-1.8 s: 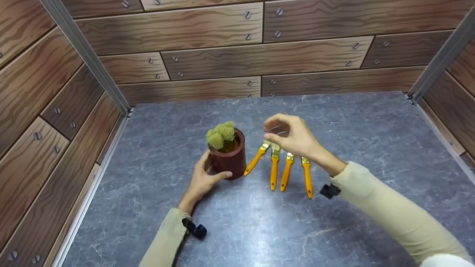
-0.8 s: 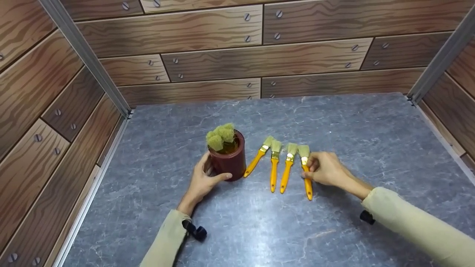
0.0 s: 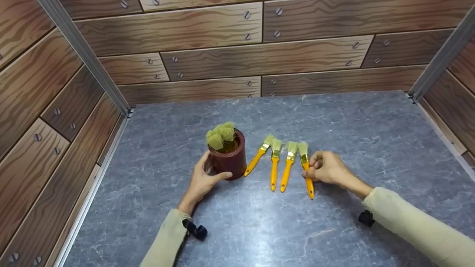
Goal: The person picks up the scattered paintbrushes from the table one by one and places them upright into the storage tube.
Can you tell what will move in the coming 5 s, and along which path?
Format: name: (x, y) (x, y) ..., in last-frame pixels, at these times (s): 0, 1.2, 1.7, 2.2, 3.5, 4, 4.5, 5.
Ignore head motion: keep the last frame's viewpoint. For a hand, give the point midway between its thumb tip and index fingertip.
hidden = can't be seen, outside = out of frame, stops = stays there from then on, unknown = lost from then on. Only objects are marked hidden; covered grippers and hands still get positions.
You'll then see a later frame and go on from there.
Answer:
paintbrush with orange handle: (307, 171) (272, 128) (249, 118) (231, 121) hidden hidden hidden hidden
right hand: (311, 173) (277, 136) (256, 127) (238, 129) (271, 150) (287, 165) (292, 174) (297, 174)

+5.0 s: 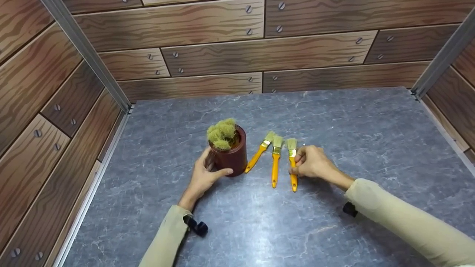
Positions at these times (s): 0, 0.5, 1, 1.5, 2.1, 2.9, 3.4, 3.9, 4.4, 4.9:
paintbrush with orange handle: (293, 165) (293, 163) (291, 145) (279, 125) (252, 114) (231, 139) hidden hidden hidden hidden
right hand: (298, 171) (299, 170) (297, 154) (284, 138) (258, 127) (241, 128) (257, 136) (274, 157) (281, 168) (285, 167)

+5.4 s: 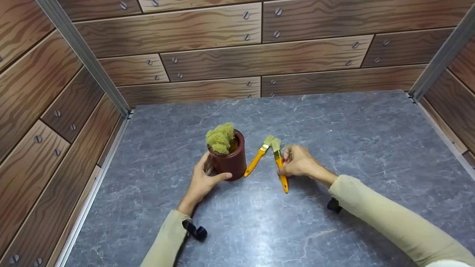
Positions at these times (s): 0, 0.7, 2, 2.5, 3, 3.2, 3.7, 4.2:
paintbrush with orange handle: (280, 165) (276, 149) (233, 134) hidden hidden hidden hidden hidden
right hand: (287, 170) (282, 157) (240, 129) (249, 136) (258, 148) (261, 154) (261, 162) (266, 164)

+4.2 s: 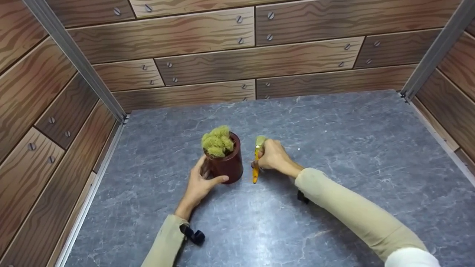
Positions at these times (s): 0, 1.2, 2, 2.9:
paintbrush with orange handle: (258, 159) (257, 136) (246, 120) (231, 115)
right hand: (263, 166) (264, 146) (253, 132) (239, 126)

